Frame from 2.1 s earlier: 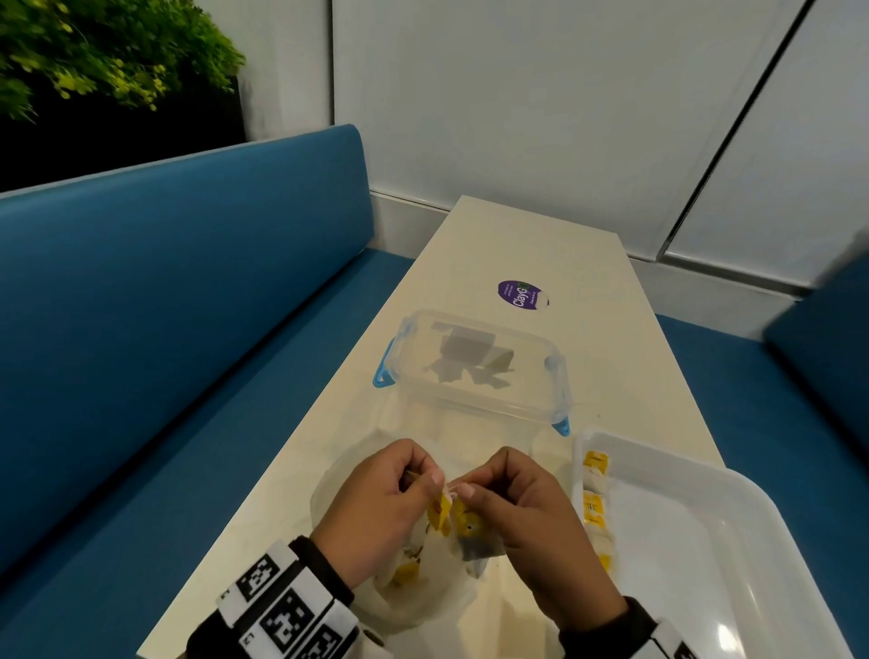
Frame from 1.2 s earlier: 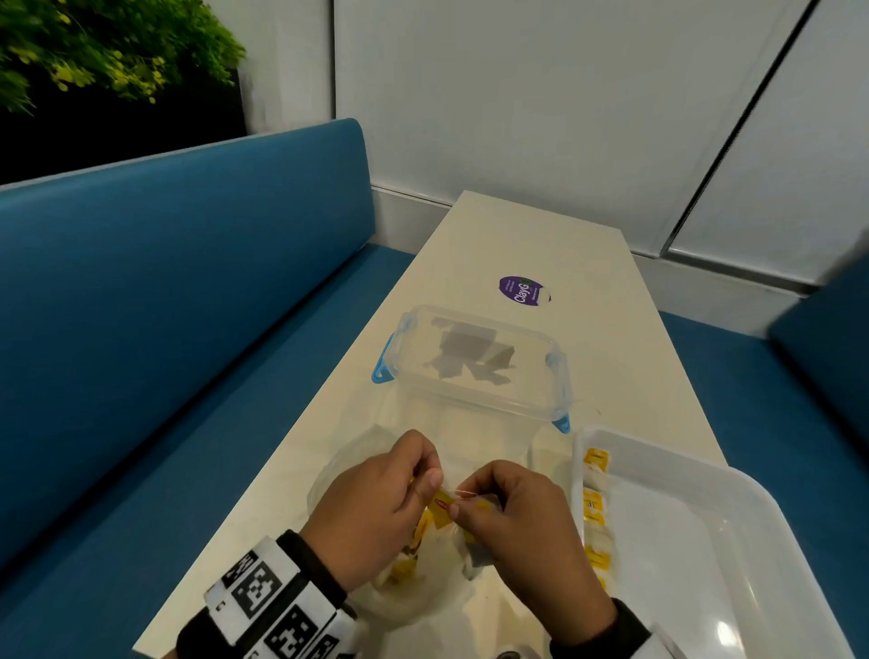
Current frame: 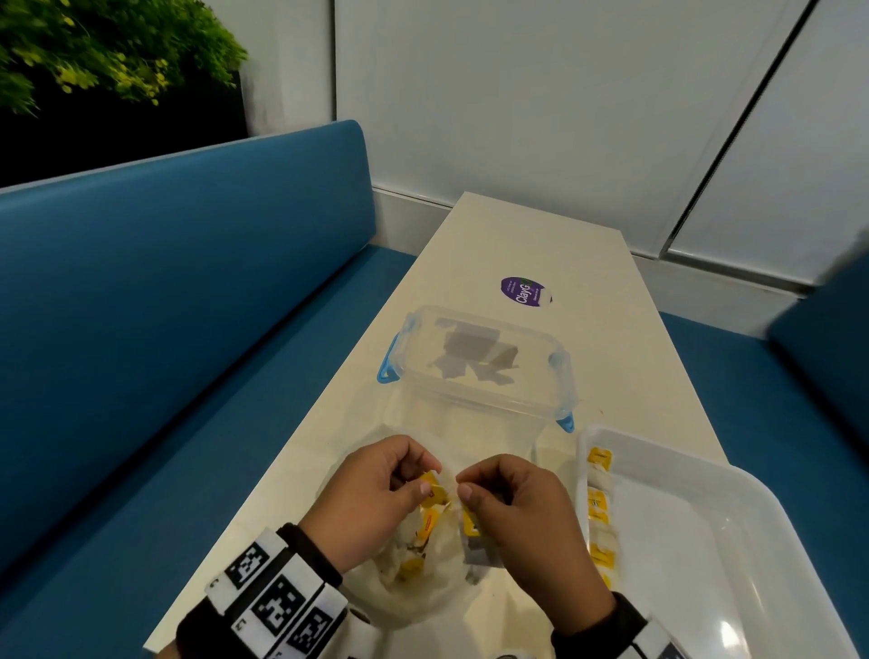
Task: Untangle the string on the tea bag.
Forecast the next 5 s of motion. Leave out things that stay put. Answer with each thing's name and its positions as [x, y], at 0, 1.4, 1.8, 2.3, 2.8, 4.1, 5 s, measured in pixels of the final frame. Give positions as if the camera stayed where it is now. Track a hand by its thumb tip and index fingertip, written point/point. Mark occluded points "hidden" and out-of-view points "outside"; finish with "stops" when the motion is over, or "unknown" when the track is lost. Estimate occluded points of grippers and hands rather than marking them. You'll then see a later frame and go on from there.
tangled bunch of tea bags with yellow tags: [437, 514] [438, 519] [436, 518] [450, 512] [448, 518] [447, 518] [460, 532]
left hand: [428, 483]/[441, 474] [454, 479]/[453, 488] [427, 469]/[418, 492] [457, 488]/[452, 496] [451, 492]/[435, 497] [451, 509]/[477, 483] [468, 503]/[469, 497]
right hand: [455, 485]/[451, 487] [459, 496]/[455, 474] [465, 488]/[457, 460] [459, 497]/[451, 465] [455, 507]/[453, 468] [461, 497]/[457, 473] [476, 497]/[477, 459]

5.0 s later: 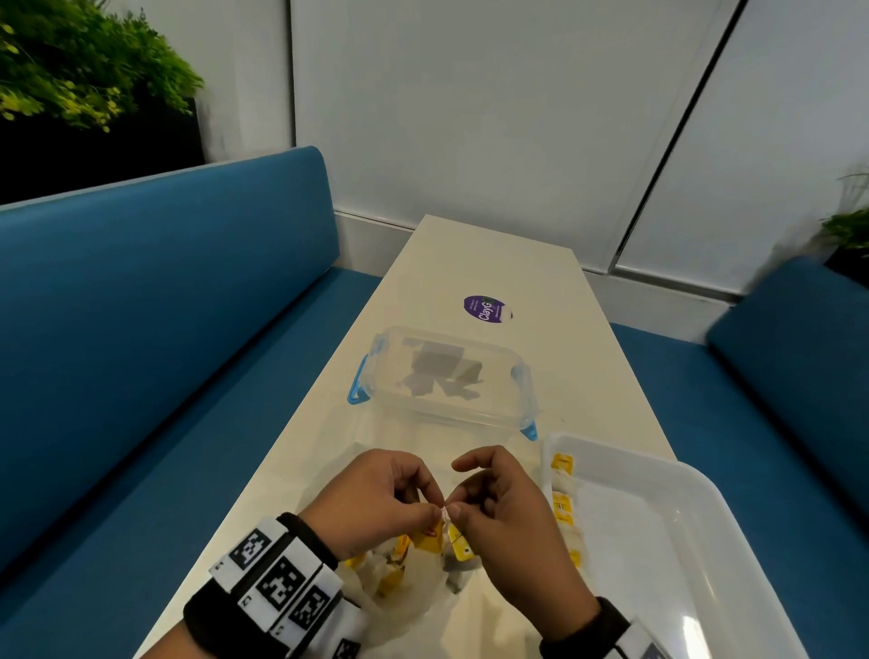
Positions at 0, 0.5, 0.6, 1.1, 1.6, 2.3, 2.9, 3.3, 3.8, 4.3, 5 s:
tangled bunch of tea bags with yellow tags: [434, 542] [445, 541] [439, 535] [428, 529] [431, 542] [432, 537] [444, 536] [427, 534] [431, 541] [405, 541] [401, 529]
left hand: [441, 513]/[441, 508] [453, 511]/[449, 510] [441, 507]/[441, 507] [422, 500]/[437, 499] [432, 518]/[431, 516] [420, 501]/[441, 512] [450, 499]/[427, 509] [415, 506]/[415, 514] [416, 515]/[420, 521] [400, 510]/[408, 516] [383, 503]/[387, 509]
right hand: [448, 507]/[447, 470] [449, 501]/[447, 467] [453, 497]/[449, 463] [452, 488]/[444, 459] [451, 518]/[447, 487] [443, 512]/[448, 482] [441, 511]/[455, 484] [441, 508]/[448, 493] [445, 511]/[442, 485] [420, 518]/[409, 513] [424, 510]/[415, 502]

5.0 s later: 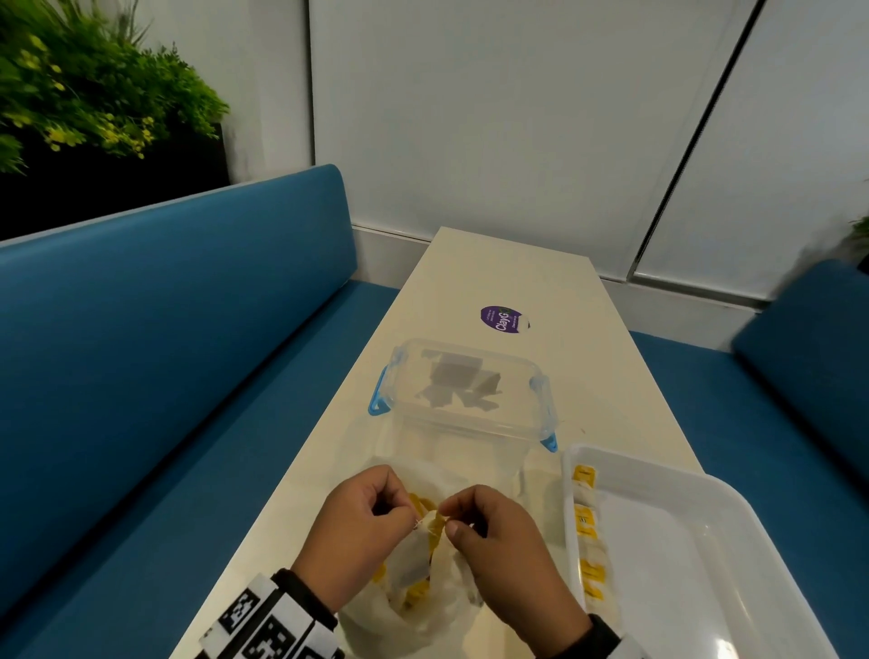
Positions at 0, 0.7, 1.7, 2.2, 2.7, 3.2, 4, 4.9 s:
tangled bunch of tea bags with yellow tags: [422, 539] [424, 543] [420, 550] [427, 549] [451, 546] [447, 548] [443, 544] [443, 539]
left hand: [405, 514]/[409, 519] [407, 504]/[411, 509] [414, 505]/[415, 509] [419, 515]/[420, 517] [466, 540]/[463, 523] [441, 532]/[444, 516] [433, 514]/[430, 517] [437, 505]/[440, 507]
right hand: [445, 521]/[436, 513] [441, 531]/[440, 514] [421, 521]/[441, 512] [413, 530]/[422, 527] [454, 509]/[443, 515] [473, 515]/[455, 512] [468, 524]/[458, 509] [470, 514]/[458, 489]

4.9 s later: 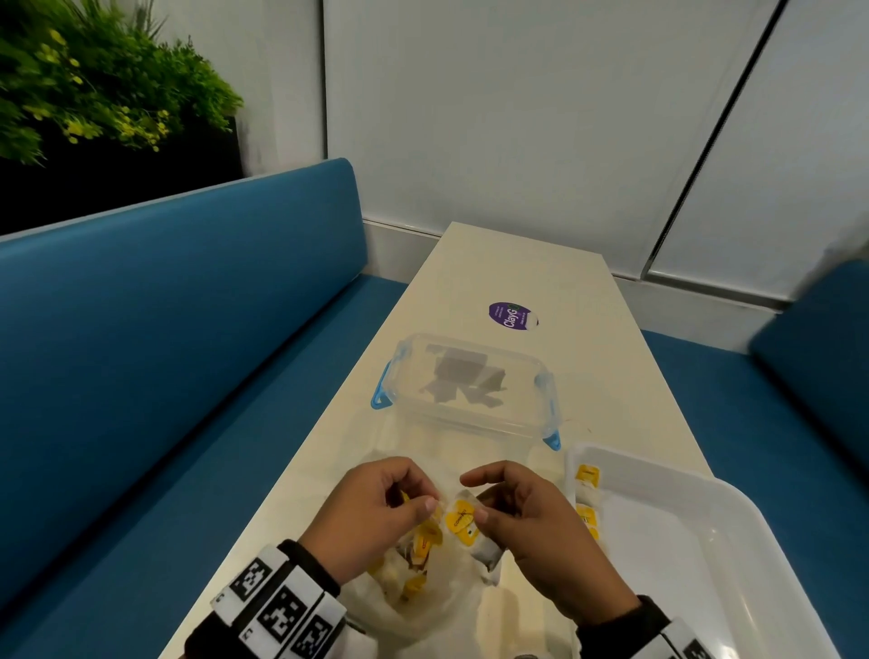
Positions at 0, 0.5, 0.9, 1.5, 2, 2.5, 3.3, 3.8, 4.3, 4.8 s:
tangled bunch of tea bags with yellow tags: [440, 534] [434, 528] [447, 533] [427, 529] [434, 532] [455, 537] [452, 529] [479, 524] [455, 528] [465, 527]
left hand: [435, 500]/[438, 503] [415, 474]/[419, 499] [443, 540]/[474, 511] [430, 525]/[443, 494] [423, 497]/[434, 493] [487, 519]/[478, 509] [459, 485]/[448, 491] [455, 510]/[470, 512] [445, 475]/[453, 491] [475, 522]/[472, 492]
right hand: [468, 510]/[456, 485] [456, 529]/[446, 507] [482, 522]/[455, 517] [462, 521]/[464, 510] [482, 528]/[464, 508] [473, 528]/[463, 492] [487, 517]/[478, 487] [495, 506]/[481, 483] [473, 501]/[471, 502] [473, 501]/[473, 504]

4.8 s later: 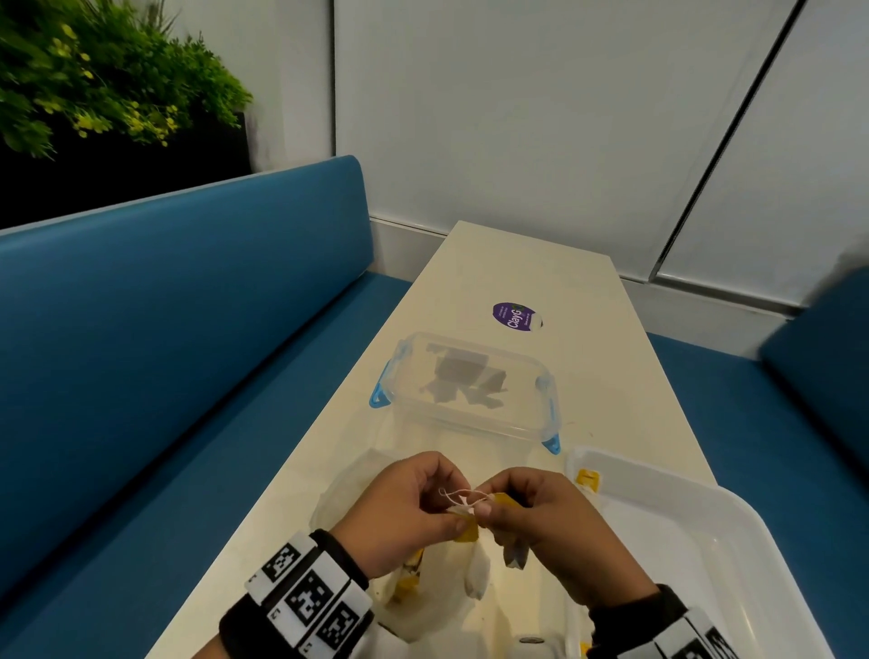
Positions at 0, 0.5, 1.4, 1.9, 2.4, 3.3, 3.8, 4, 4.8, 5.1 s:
tangled bunch of tea bags with yellow tags: [459, 530] [448, 533] [435, 536] [433, 531] [432, 527] [438, 543] [440, 542] [437, 541] [437, 533] [437, 529]
left hand: [469, 525]/[467, 495] [457, 533]/[454, 500] [439, 535]/[440, 516] [452, 530]/[443, 510] [433, 487]/[438, 504] [442, 493]/[446, 506] [443, 494]/[450, 514] [442, 494]/[450, 513] [460, 487]/[462, 507] [451, 481]/[457, 498]
right hand: [467, 503]/[467, 507] [453, 499]/[471, 520] [455, 489]/[459, 485] [437, 524]/[459, 531] [477, 508]/[475, 518] [447, 552]/[439, 542] [448, 511]/[453, 502] [453, 498]/[457, 508] [462, 483]/[469, 503] [471, 483]/[477, 505]

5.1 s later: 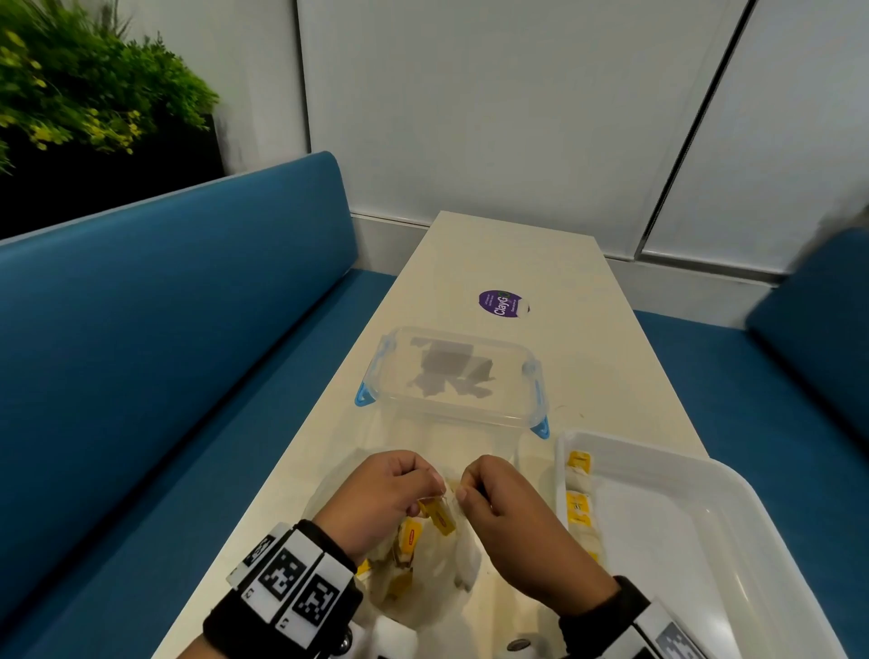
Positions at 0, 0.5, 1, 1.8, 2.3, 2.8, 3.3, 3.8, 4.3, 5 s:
tangled bunch of tea bags with yellow tags: [426, 523] [434, 517] [428, 512] [438, 506] [431, 505] [426, 510] [420, 495] [421, 509] [423, 512] [429, 517]
left hand: [439, 474]/[445, 491] [430, 468]/[435, 491] [437, 461]/[442, 481] [459, 460]/[451, 470] [427, 452]/[435, 465] [418, 449]/[428, 464] [404, 441]/[409, 453] [414, 459]/[415, 458] [427, 466]/[423, 455] [432, 473]/[426, 462]
right hand: [458, 475]/[465, 496] [468, 471]/[476, 490] [439, 480]/[448, 489] [455, 449]/[459, 461] [445, 471]/[451, 476] [450, 461]/[458, 464] [469, 470]/[463, 452] [464, 451]/[460, 450] [458, 454]/[457, 453] [433, 471]/[437, 471]

